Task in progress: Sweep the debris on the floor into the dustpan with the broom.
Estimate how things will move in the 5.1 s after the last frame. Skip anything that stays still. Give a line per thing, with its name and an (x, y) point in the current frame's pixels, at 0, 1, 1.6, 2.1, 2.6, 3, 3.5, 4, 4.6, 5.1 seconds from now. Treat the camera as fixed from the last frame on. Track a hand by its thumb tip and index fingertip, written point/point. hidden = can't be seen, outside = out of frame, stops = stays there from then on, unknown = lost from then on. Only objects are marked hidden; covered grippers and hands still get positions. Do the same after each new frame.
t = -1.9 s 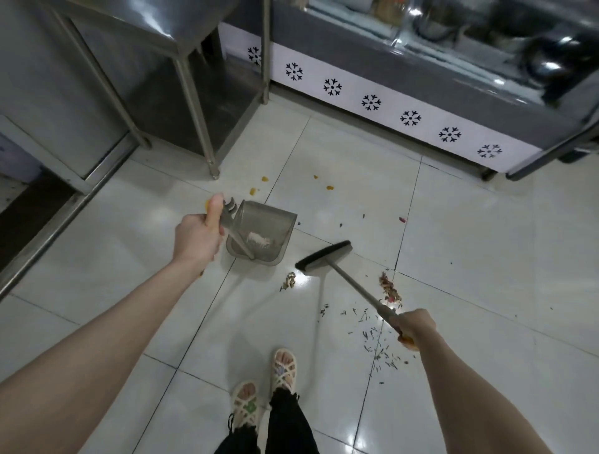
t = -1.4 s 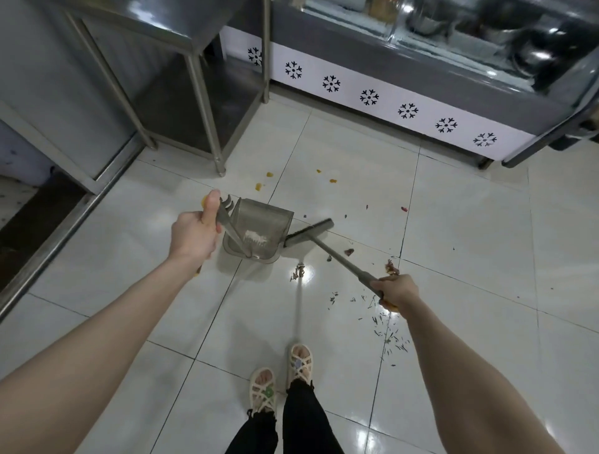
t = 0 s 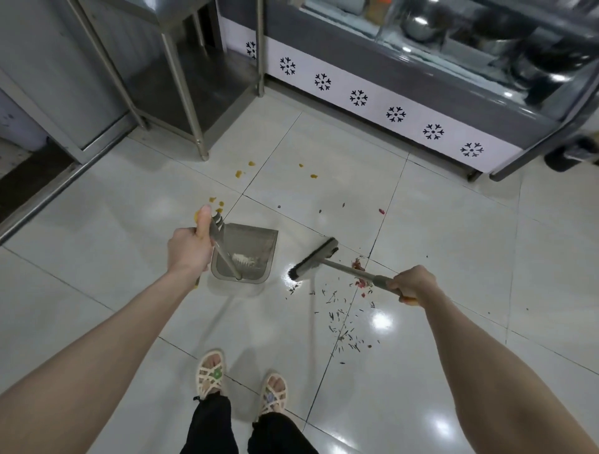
gray long-handled dustpan: (244, 252) (290, 138) (303, 163) (317, 204) (332, 188) (355, 142) (375, 98) (385, 109) (416, 117) (431, 141)
gray broom with yellow handle tip: (318, 259) (334, 163) (343, 203) (356, 239) (369, 224) (397, 164) (408, 141) (405, 166) (459, 168) (457, 195)
left hand: (207, 203)/(213, 244) (267, 111)/(262, 142) (291, 128)/(281, 161) (302, 156)/(291, 192) (320, 141)/(307, 175) (347, 101)/(333, 132) (368, 70)/(352, 95) (389, 79)/(371, 103) (415, 90)/(395, 112) (429, 112)/(409, 136)
right hand: (386, 284)/(398, 291) (356, 200)/(356, 204) (378, 258)/(383, 269) (387, 292)/(390, 304) (400, 243)/(393, 250) (404, 192)/(399, 200) (401, 163)/(398, 169) (407, 207)/(403, 210) (460, 204)/(457, 207) (443, 234)/(441, 235)

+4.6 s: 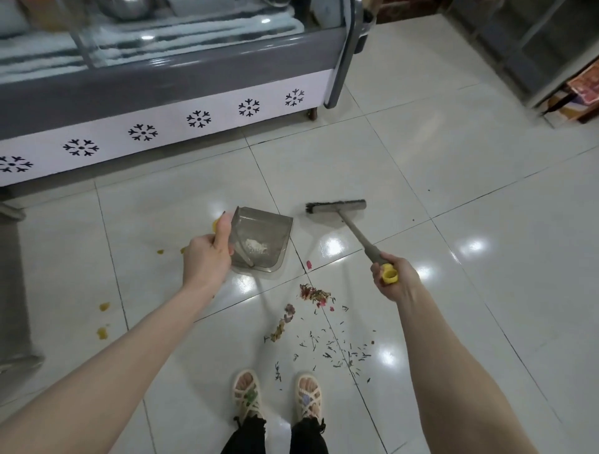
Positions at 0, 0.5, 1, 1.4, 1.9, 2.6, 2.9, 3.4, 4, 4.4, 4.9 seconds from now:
gray long-handled dustpan: (260, 240) (303, 248) (310, 323) (283, 442) outside outside outside outside outside outside outside
gray broom with yellow handle tip: (338, 209) (359, 235) (363, 302) (351, 387) outside outside outside outside outside outside outside
pile of reddish-brown debris: (314, 297) (314, 297) (314, 297) (338, 401) (315, 310) (315, 310) (315, 310) (315, 310) (315, 310) (315, 310) outside
left hand: (225, 209)/(229, 253) (270, 223)/(274, 264) (267, 289)/(273, 330) (237, 418)/outside outside outside outside outside outside outside outside
right hand: (376, 255)/(375, 257) (383, 290)/(384, 296) (385, 359)/(382, 362) outside/(371, 453) outside outside outside outside outside outside outside

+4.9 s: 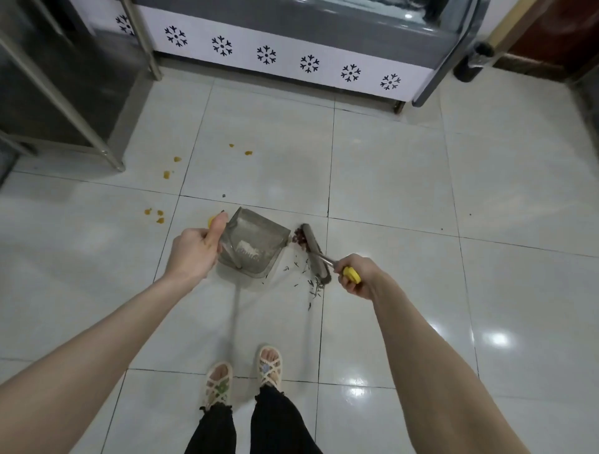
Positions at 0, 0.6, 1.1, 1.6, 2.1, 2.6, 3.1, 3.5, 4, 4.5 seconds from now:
gray long-handled dustpan: (253, 242) (235, 259) (211, 327) (184, 420) (180, 426) (165, 429) (183, 406) (226, 368) (254, 366) (257, 380)
gray broom with yellow handle tip: (316, 254) (313, 237) (288, 286) (288, 339) (312, 386) (261, 348) (285, 307) (300, 277) (314, 279) (303, 303)
pile of reddish-brown debris: (301, 240) (294, 250) (280, 297) (257, 370) (257, 370) (264, 298) (275, 278) stops
left hand: (224, 209)/(221, 252) (195, 233)/(197, 277) (166, 302)/(171, 347) (140, 384)/(146, 434) (131, 396)/(140, 446) (120, 403)/(130, 451) (136, 388)/(143, 430) (180, 357)/(196, 400) (209, 352)/(222, 392) (215, 368)/(230, 408)
right hand: (336, 274)/(335, 269) (331, 268)/(330, 263) (317, 335)/(314, 326) (326, 388)/(328, 383) (325, 389)/(328, 386) (291, 360)/(293, 358) (309, 331)/(310, 329) (328, 298)/(327, 294) (357, 289)/(356, 286) (343, 323)/(340, 315)

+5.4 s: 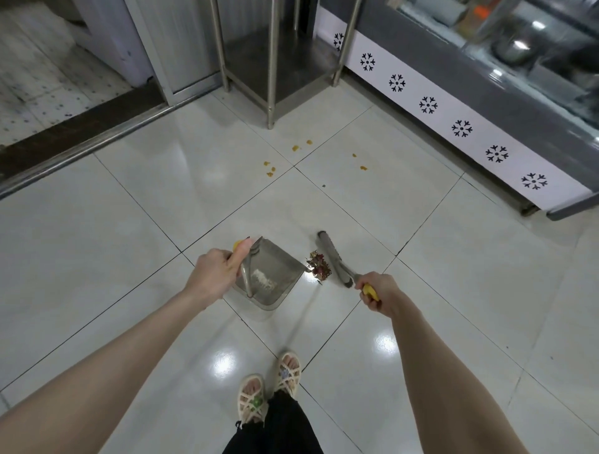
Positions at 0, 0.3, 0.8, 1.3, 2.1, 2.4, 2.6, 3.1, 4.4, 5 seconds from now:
gray long-handled dustpan: (271, 273) (261, 277) (267, 284) (283, 271) (286, 283) (283, 286) (277, 293) (273, 299) (287, 345) (270, 356)
gray broom with yellow handle tip: (336, 259) (345, 253) (335, 252) (336, 236) (310, 272) (312, 266) (318, 259) (293, 281) (302, 322) (308, 306)
pile of reddish-brown debris: (318, 267) (318, 267) (318, 267) (318, 267) (296, 281) (287, 287) (286, 297) (278, 303) (279, 321) (269, 323)
left hand: (251, 236)/(239, 275) (245, 244)/(228, 283) (256, 248)/(236, 281) (285, 236)/(259, 265) (298, 230)/(271, 260) (285, 245)/(257, 275) (277, 247)/(251, 275) (277, 251)/(249, 279) (288, 291)/(257, 320) (261, 303)/(232, 336)
right hand: (357, 291)/(358, 286) (364, 290)/(366, 288) (358, 295)/(359, 292) (355, 271)/(358, 268) (349, 300)/(353, 297) (366, 284)/(366, 286) (366, 280)/(365, 281) (343, 296)/(345, 296) (361, 335)/(362, 338) (336, 330)/(339, 324)

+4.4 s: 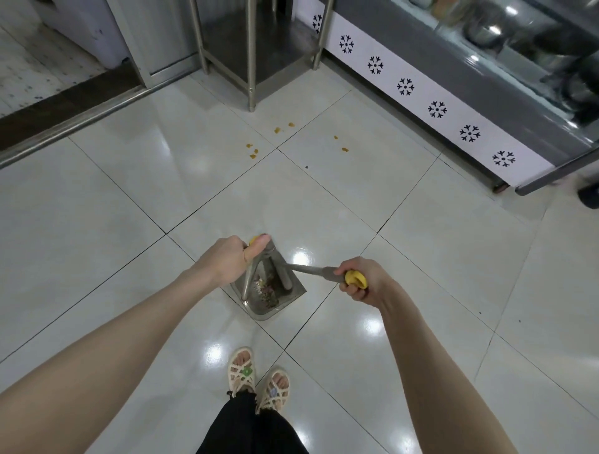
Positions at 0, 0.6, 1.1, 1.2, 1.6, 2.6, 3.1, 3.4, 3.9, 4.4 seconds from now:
gray long-handled dustpan: (269, 285) (253, 293) (259, 302) (257, 305) (228, 333) (192, 374) (256, 348) (339, 299) (432, 240) (430, 194)
gray broom with yellow handle tip: (283, 266) (289, 255) (277, 274) (284, 272) (281, 280) (223, 341) (307, 317) (385, 285) (482, 248) (470, 205)
pile of reddish-brown debris: (266, 292) (253, 297) (256, 307) (257, 305) (231, 331) (202, 367) (260, 341) (335, 299) (420, 245) (419, 203)
left hand: (269, 235)/(240, 265) (243, 245)/(218, 278) (246, 251)/(223, 286) (242, 252)/(221, 290) (209, 280)/(188, 325) (179, 325)/(161, 364) (263, 282)/(236, 319) (348, 243)/(316, 275) (442, 193)/(409, 220) (435, 154)/(408, 178)
right hand: (337, 275)/(337, 277) (315, 276)/(317, 270) (326, 268)/(328, 268) (328, 271)/(329, 269) (308, 290)/(311, 289) (272, 341)/(276, 341) (355, 333)/(357, 332) (428, 306)/(425, 302) (508, 264)/(503, 264) (484, 221)/(483, 221)

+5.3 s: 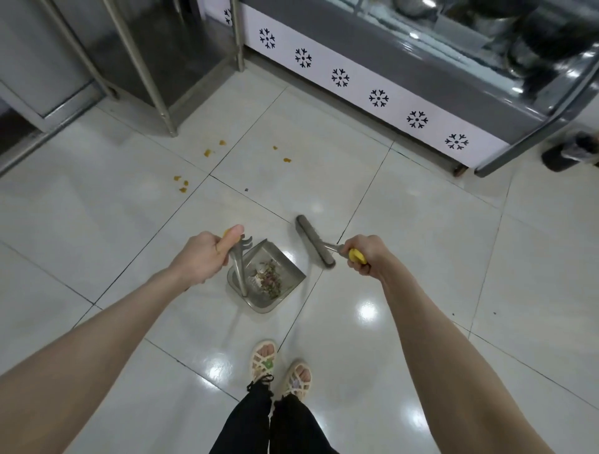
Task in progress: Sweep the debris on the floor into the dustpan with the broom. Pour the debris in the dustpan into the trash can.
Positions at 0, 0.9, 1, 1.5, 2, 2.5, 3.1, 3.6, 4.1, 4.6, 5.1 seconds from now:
gray long-handled dustpan: (267, 276) (256, 278) (260, 277) (325, 269) (385, 286) (491, 273) outside outside outside outside outside
gray broom with yellow handle tip: (317, 242) (283, 250) (290, 249) (333, 259) (394, 274) (505, 266) outside outside outside outside outside
pile of reddish-brown debris: (269, 279) (258, 281) (263, 280) (320, 268) (379, 286) (485, 273) outside outside outside outside outside
left hand: (241, 222)/(225, 263) (243, 228)/(226, 268) (252, 230)/(234, 268) (331, 217)/(302, 249) (398, 221)/(364, 253) (528, 215)/(478, 238) outside outside outside outside outside
right hand: (345, 253)/(345, 251) (327, 253)/(330, 253) (331, 253)/(332, 253) (375, 256)/(374, 259) (438, 254)/(442, 264) (578, 256)/(586, 269) outside outside outside outside outside

